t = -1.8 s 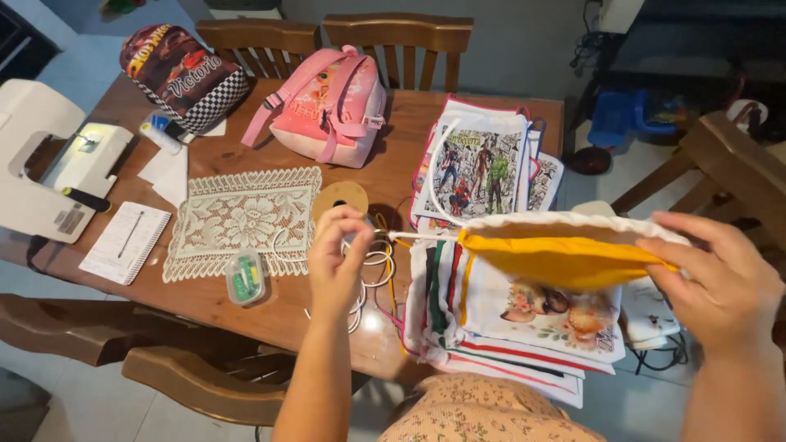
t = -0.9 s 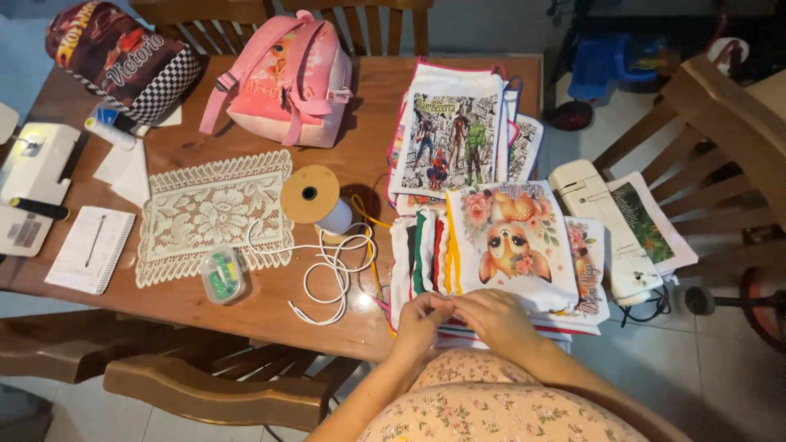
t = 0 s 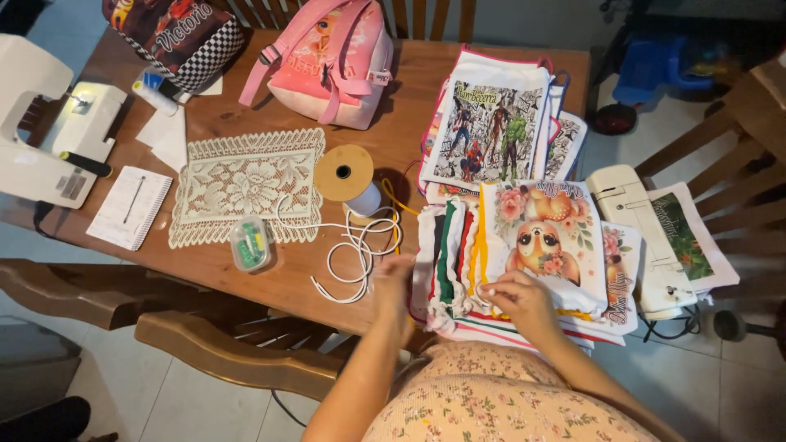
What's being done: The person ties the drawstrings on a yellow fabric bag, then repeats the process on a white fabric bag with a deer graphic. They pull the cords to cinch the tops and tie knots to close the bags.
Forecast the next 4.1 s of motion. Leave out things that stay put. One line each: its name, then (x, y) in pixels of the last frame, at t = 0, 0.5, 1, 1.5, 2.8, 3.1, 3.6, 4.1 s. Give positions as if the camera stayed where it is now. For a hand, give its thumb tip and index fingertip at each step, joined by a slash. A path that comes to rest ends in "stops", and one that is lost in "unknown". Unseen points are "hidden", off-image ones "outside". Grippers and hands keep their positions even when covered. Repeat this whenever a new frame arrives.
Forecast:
white and yellow deer-print drawstring bag: (540, 243) (540, 241) (540, 241) (531, 232) (535, 233) (506, 310) (486, 333) (461, 307)
left hand: (412, 257)/(413, 256) (420, 267)/(412, 267) (499, 287)/(500, 289) (485, 231)/(471, 200) (524, 289)/(530, 284) (553, 280)/(555, 279) (502, 302)/(512, 291) (494, 309)/(502, 308)
right hand: (484, 297)/(484, 291) (503, 294)/(501, 284) (506, 316)/(506, 307) (514, 299)/(513, 291) (544, 292)/(542, 289) (615, 279)/(629, 265) (528, 300)/(529, 313) (512, 308)/(512, 291)

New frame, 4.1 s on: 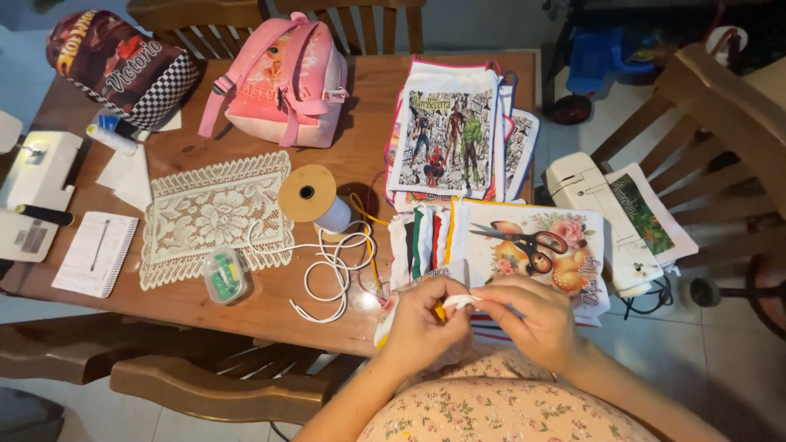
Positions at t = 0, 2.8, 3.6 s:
white and yellow deer-print drawstring bag: (430, 313) (418, 349) (429, 362)
left hand: (463, 310)/(469, 308) (483, 419)/(492, 412) outside
right hand: (478, 307)/(476, 291) (544, 420)/(549, 416) unknown

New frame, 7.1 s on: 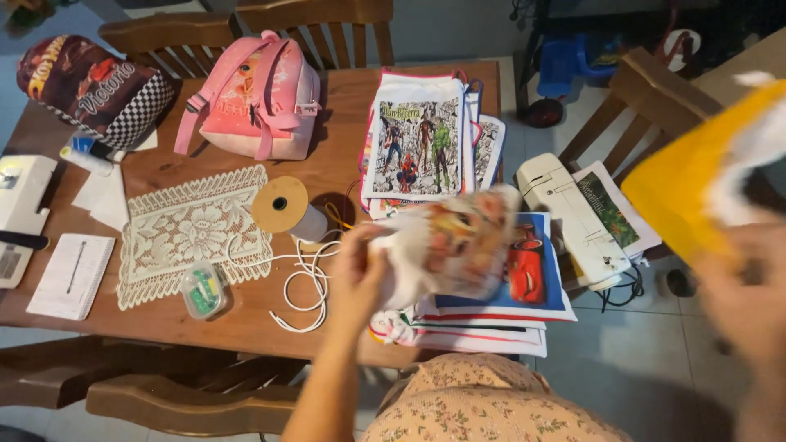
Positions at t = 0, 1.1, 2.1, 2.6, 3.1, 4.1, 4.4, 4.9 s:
white and yellow deer-print drawstring bag: (445, 246) (503, 237) stops
white and yellow deer-print drawstring bag: (706, 178) (438, 275) (434, 255) (435, 245) stops
length of white cord: (305, 295) (305, 295) (305, 295) (305, 295) (319, 280) (284, 307) (291, 306) (296, 306)
left hand: (379, 253)/(384, 233) (390, 308)/(397, 302) (391, 294)/(383, 293) (394, 332)/(403, 317) (302, 255)/(294, 254) (398, 283)/(399, 276) (414, 296)/(422, 283) (419, 306)/(426, 299)
right hand: (708, 252)/(722, 240) (484, 261)/(464, 249) (423, 295)/(415, 283) (425, 314)/(420, 314) (428, 316)/(430, 314) (424, 299)/(426, 287) (424, 305)/(424, 299) (430, 315)/(431, 312)

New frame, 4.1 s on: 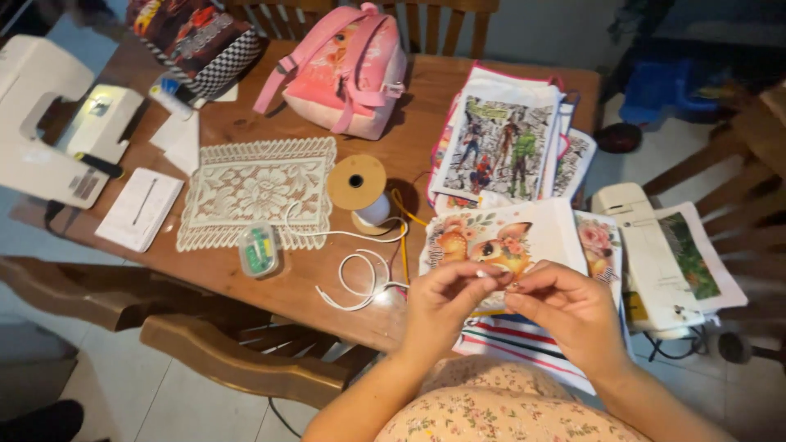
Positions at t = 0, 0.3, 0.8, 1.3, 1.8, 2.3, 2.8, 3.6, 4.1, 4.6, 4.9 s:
length of white cord: (365, 280) (382, 280) (391, 283) (385, 284) (383, 285) (380, 284) (381, 284) (378, 284) (369, 287) (377, 284) (381, 283)
left hand: (494, 282)/(496, 274) (511, 299)/(519, 288) (513, 310)/(520, 304) (515, 311)/(521, 307) (508, 306)/(511, 302) (517, 317)/(518, 313) (517, 330)/(522, 323) (516, 327)/(515, 300) (515, 329)/(525, 327) (454, 293)/(417, 279) (464, 296)/(441, 271)
right hand: (511, 304)/(517, 292) (522, 310)/(523, 304) (526, 322)/(529, 320) (524, 322)/(529, 320) (520, 321)/(525, 321) (521, 327)/(536, 313) (516, 346)/(549, 316) (506, 340)/(521, 311) (626, 337)/(608, 324) unknown

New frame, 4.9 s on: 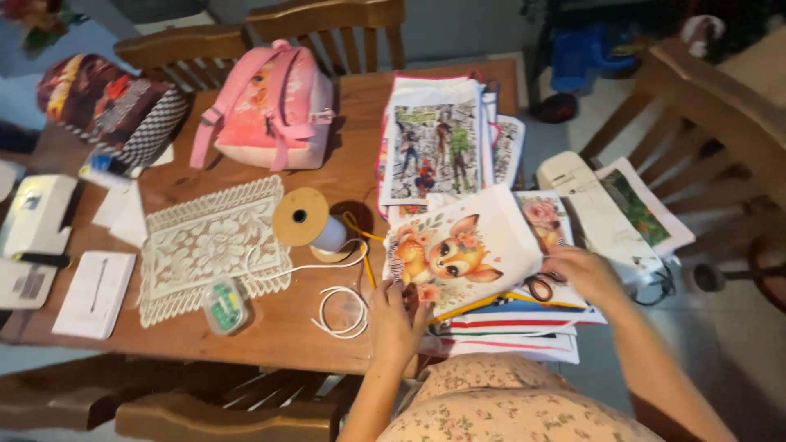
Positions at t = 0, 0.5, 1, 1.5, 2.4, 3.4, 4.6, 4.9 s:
white and yellow deer-print drawstring bag: (464, 254) (464, 313) (489, 295) (479, 286) (507, 325) (486, 319) (445, 334) (455, 328)
length of white cord: (343, 312) (344, 317) (368, 351) (335, 349) (343, 345) (361, 336) (321, 339) (328, 334)
left hand: (427, 304)/(400, 284) (497, 297)/(511, 261) (471, 283)/(459, 262) (396, 288)/(391, 281) (497, 300)/(510, 277) (483, 290)/(485, 286) (474, 297)/(470, 296) (479, 299)/(476, 299)
right hand: (549, 259)/(544, 256) (517, 306)/(513, 319) (518, 303)/(509, 309) (565, 233)/(551, 248) (590, 293)/(572, 321) (524, 289)/(520, 275) (501, 287)/(496, 284) (491, 291)/(492, 287)

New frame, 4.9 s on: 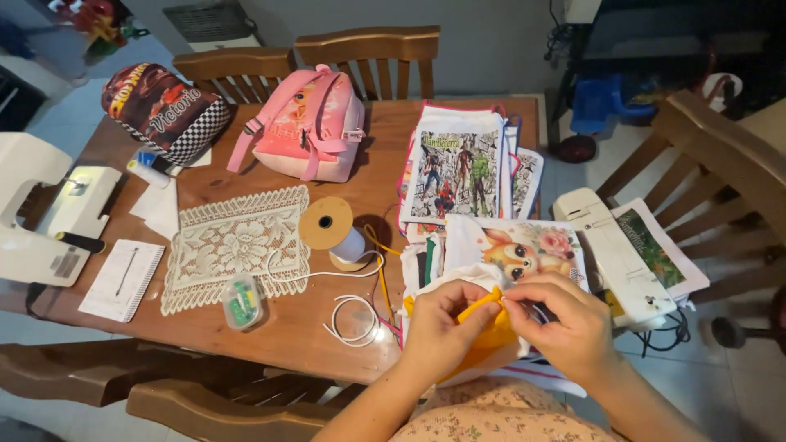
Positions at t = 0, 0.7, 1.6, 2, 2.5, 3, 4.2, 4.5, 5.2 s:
white and yellow deer-print drawstring bag: (473, 325) (466, 312) (464, 344) (479, 357) (476, 343) (480, 350) (497, 356) (492, 341) (498, 367)
left hand: (496, 305)/(492, 306) (493, 309)/(486, 310) (483, 359)/(476, 356) (487, 373)/(480, 359) (475, 350)/(467, 350) (477, 354)/(479, 332) (488, 366)/(486, 325) (475, 343)/(471, 340) (478, 359)/(473, 354)
right hand: (508, 296)/(510, 293) (504, 301)/(506, 302) (498, 378)/(499, 358) (499, 376)/(495, 367) (502, 350)/(495, 344) (502, 357)/(487, 347) (493, 359)/(479, 349) (492, 344)/(487, 335) (495, 365)/(469, 350)

